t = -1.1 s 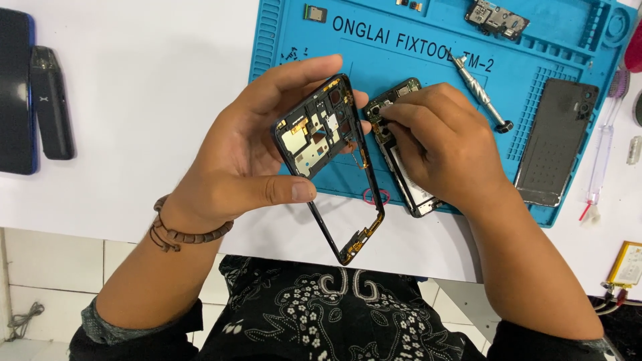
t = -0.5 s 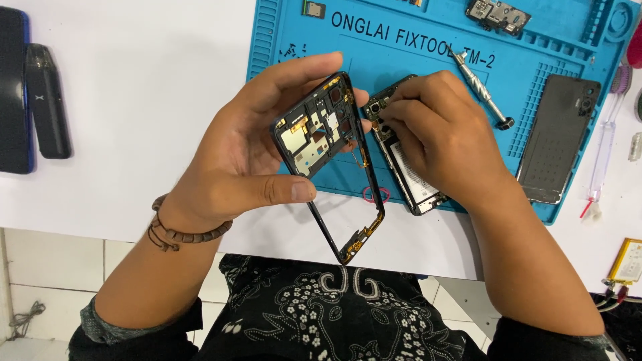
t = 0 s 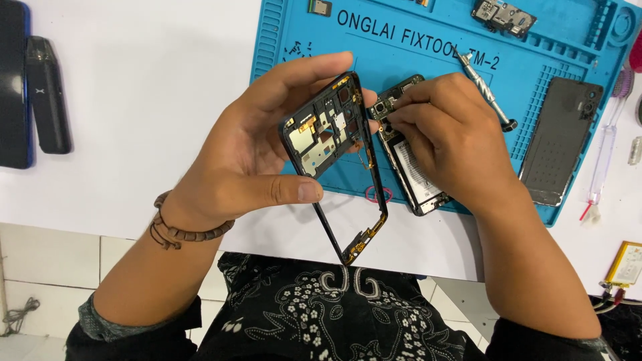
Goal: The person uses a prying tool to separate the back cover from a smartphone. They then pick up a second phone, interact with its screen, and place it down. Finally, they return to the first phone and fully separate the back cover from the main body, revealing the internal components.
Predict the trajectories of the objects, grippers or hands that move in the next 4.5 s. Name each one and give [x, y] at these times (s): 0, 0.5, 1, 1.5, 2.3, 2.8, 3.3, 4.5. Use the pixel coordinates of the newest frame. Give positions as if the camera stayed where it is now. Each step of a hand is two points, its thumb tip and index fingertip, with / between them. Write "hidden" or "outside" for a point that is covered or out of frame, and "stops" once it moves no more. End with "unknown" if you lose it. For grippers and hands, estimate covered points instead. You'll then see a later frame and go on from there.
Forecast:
black phone midframe with gold flex cables: [336, 159] [335, 158] [335, 157] [335, 155] [337, 157] [335, 151] [338, 140] [340, 126]
left hand: [321, 191]/[341, 65] [320, 192]/[340, 66] [322, 191]/[340, 65] [321, 189]/[340, 64] [326, 191]/[343, 67] [318, 185]/[337, 60] [323, 181]/[339, 62] [311, 122]/[293, 23]
right hand: [395, 113]/[396, 116] [390, 111]/[393, 110] [391, 109]/[392, 111] [393, 113]/[393, 112] [388, 111]/[386, 115] [412, 109]/[401, 106] [389, 109]/[390, 115] [362, 189]/[418, 115]

